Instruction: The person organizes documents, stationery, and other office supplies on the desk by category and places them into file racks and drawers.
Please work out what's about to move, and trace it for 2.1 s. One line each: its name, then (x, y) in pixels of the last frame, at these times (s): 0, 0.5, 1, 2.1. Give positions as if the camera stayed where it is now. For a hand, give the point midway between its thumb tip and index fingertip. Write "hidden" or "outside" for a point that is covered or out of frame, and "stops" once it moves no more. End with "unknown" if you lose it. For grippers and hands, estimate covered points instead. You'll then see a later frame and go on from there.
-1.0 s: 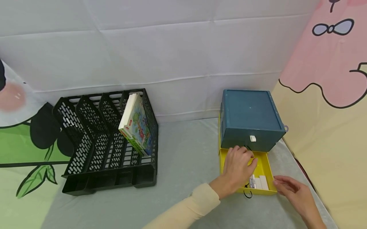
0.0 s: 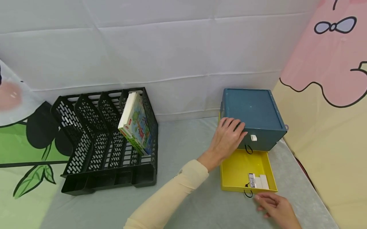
right hand: (249, 194) (243, 193) (245, 186) unknown

